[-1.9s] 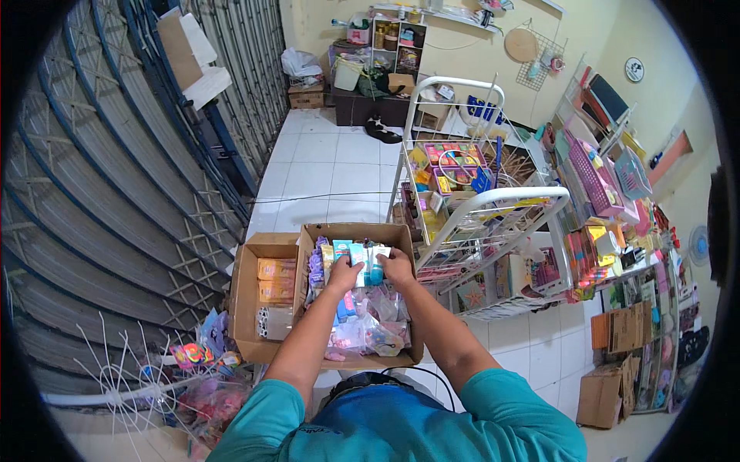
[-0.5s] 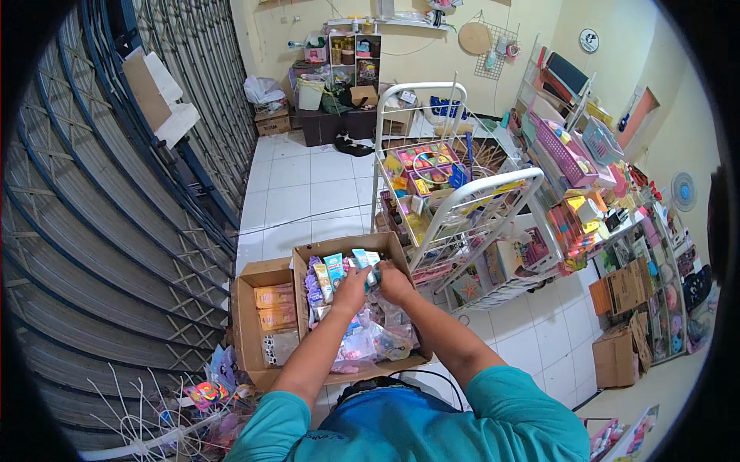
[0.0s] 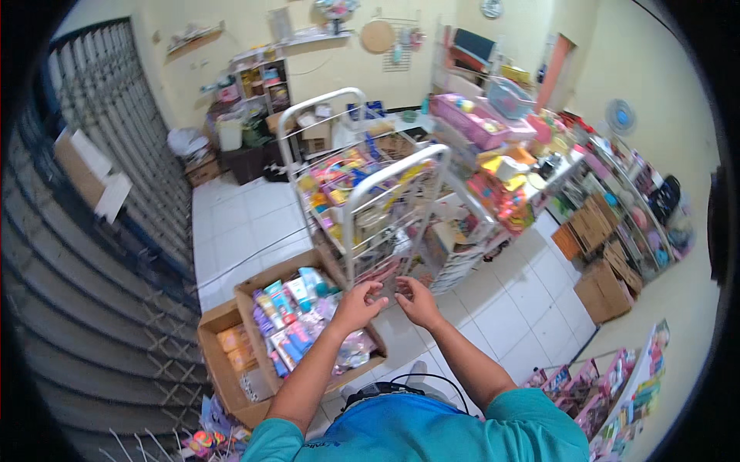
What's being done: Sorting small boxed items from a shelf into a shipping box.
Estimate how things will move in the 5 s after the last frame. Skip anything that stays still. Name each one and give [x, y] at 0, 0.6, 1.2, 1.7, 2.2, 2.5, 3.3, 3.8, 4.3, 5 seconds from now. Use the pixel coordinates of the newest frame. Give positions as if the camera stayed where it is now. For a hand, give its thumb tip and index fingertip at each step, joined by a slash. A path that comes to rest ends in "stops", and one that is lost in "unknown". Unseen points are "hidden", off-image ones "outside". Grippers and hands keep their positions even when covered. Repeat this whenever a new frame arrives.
pale yellow tube with white cap: hidden hidden [656, 376] [656, 376] [653, 381] [654, 379] [654, 330] stops
left hand: [386, 300]/[378, 286] [518, 309]/[516, 299] [591, 305]/[591, 302] [621, 317]/[623, 318] [637, 338]/[639, 340] [640, 343]/[642, 347] [648, 337]/[645, 343] stops
right hand: [396, 296]/[398, 280] [534, 331]/[540, 322] [593, 343]/[599, 344] [622, 358]/[625, 362] [644, 384]/[647, 397] [644, 384]/[644, 393] [643, 351]/[646, 358] [636, 352]/[635, 358] [640, 370]/[642, 384] [642, 368]/[639, 381]

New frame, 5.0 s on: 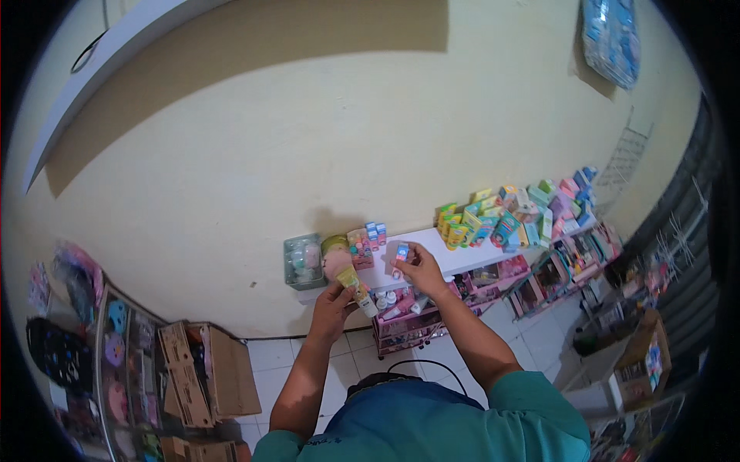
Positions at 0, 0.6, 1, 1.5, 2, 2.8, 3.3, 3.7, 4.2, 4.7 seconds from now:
pale yellow tube with white cap: [356, 290] [472, 310] [555, 317] [617, 331] [646, 322] [653, 360] [643, 371] [650, 377] [643, 382] [658, 371]
small pink and blue box: hidden [477, 317] [553, 327] [612, 341] [640, 330] hidden hidden hidden hidden hidden
pair of small pink and blue boxes: [401, 260] [507, 316] [576, 349] [620, 363] [641, 357] [654, 370] [644, 380] [645, 382] [639, 386] hidden
left hand: [351, 289]/[357, 282] [463, 304]/[471, 298] [548, 312]/[553, 312] [612, 330]/[613, 335] [642, 326]/[641, 331] [649, 367]/[646, 372] [637, 381]/[634, 382] [645, 384]/[642, 385] [636, 389]/[640, 390] [647, 383]/[645, 391]
right hand: [394, 261]/[402, 247] [500, 317]/[494, 308] [569, 349]/[565, 342] [613, 367]/[611, 365] [634, 364]/[631, 366] [648, 373]/[642, 380] [638, 379]/[630, 390] [638, 387]/[634, 398] [632, 391]/[629, 398] [641, 382]/[639, 393]

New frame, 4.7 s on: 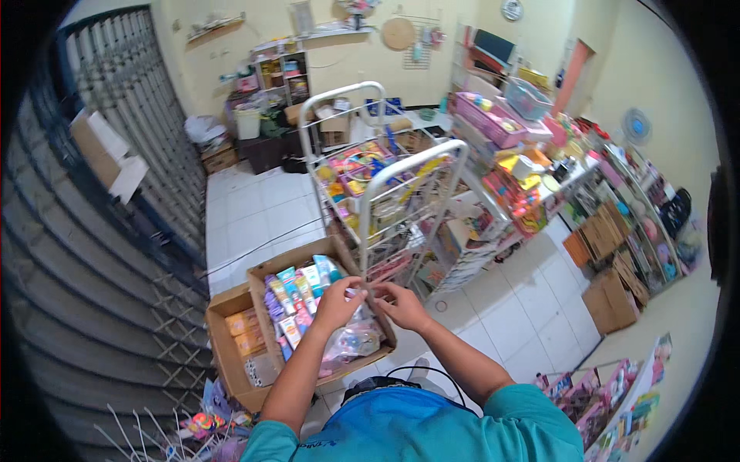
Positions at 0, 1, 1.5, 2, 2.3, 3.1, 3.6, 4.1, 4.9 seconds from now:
bunch of small pink and blue boxes: hidden [658, 375] [658, 375] [658, 375] [658, 375] [654, 379] [652, 368] [645, 354] [650, 355]
left hand: [365, 292]/[358, 279] [574, 305]/[577, 290] [610, 307]/[614, 301] [634, 331]/[640, 330] [644, 346]/[649, 347] [645, 358]/[646, 364] [647, 355]/[650, 361] [639, 354]/[638, 365] [644, 358]/[642, 367]
right hand: [377, 302]/[378, 285] [585, 332]/[594, 329] [609, 338]/[615, 344] [633, 367]/[640, 372] [647, 377]/[654, 381] [647, 382]/[652, 385] [645, 372]/[647, 378] [643, 355]/[642, 362] [635, 407]/[634, 413]

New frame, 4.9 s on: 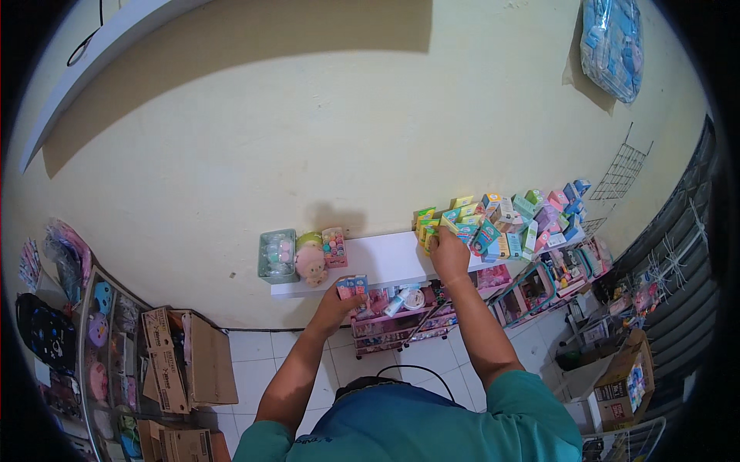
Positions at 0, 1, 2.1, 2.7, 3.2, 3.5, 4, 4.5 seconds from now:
bunch of small pink and blue boxes: [353, 290] [352, 289] [352, 288] [392, 293] [518, 325] [575, 336] [618, 345] [634, 368]
green and yellow tube: [432, 240] [368, 296] [367, 295] [406, 302] [519, 339] [573, 349] [613, 357] [628, 376]
pale yellow tube with green cap: [446, 235] [446, 235] [434, 240] [459, 284] [535, 362] [579, 369] [611, 381] [622, 393]
left hand: [365, 297]/[360, 283] [373, 297]/[371, 287] [373, 295]/[367, 280] [413, 304]/[409, 289] [522, 341]/[522, 332] [575, 351]/[576, 344] [614, 359]/[613, 358] [627, 380]/[628, 381]
right hand: [433, 240]/[437, 233] [383, 267]/[385, 262] [440, 238]/[444, 229] [472, 263]/[470, 262] [546, 348]/[543, 348] [584, 362]/[585, 360] [616, 380]/[615, 383] [625, 394]/[623, 402]

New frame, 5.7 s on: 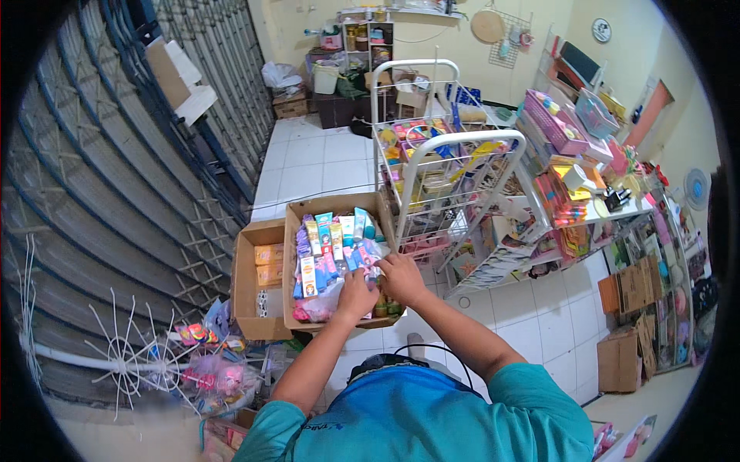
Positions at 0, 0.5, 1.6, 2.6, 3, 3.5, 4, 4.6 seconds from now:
left hand: [375, 287]/[363, 271] [464, 299]/[462, 286] [614, 362]/[615, 360] [613, 460]/outside unknown
right hand: [383, 279]/[383, 267] [477, 302]/[487, 289] [599, 403]/[600, 411] unknown

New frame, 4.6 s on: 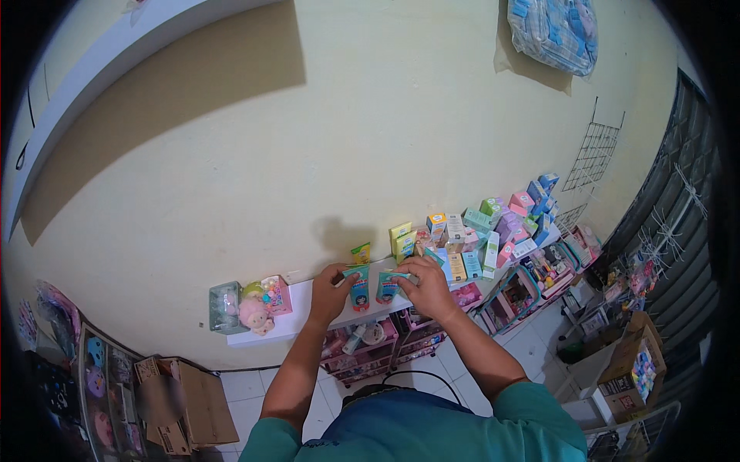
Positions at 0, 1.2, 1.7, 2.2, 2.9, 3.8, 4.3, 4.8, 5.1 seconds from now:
teal tube with red cap: [360, 289] [532, 345] [592, 355] [618, 358] [616, 390] [626, 390] [631, 387] [636, 386] [637, 388]
teal tube with red cap: [388, 286] [565, 365] [601, 384] [615, 385] [625, 398] [621, 395] hidden hidden hidden
green and yellow tube: hidden [548, 350] hidden hidden hidden [638, 377] [638, 377] hidden hidden
pale yellow tube with green cap: hidden hidden hidden [615, 372] [627, 398] [634, 400] [636, 391] [640, 387] [641, 387]
left hand: [356, 276]/[350, 271] [557, 325]/[557, 326] [616, 340]/[615, 342] [640, 345]/[638, 348] [635, 388]/[631, 387] [643, 386]/[641, 386] [644, 386]/[646, 389] [638, 374]/[640, 379] [639, 377]/[640, 382]
right hand: [399, 279]/[399, 272] [590, 355]/[588, 354] [621, 383]/[620, 383] [631, 388]/[629, 389] [639, 396]/[637, 404] [629, 402]/[633, 413] [635, 390]/[634, 400] [633, 383]/[636, 392] [635, 384]/[637, 392]

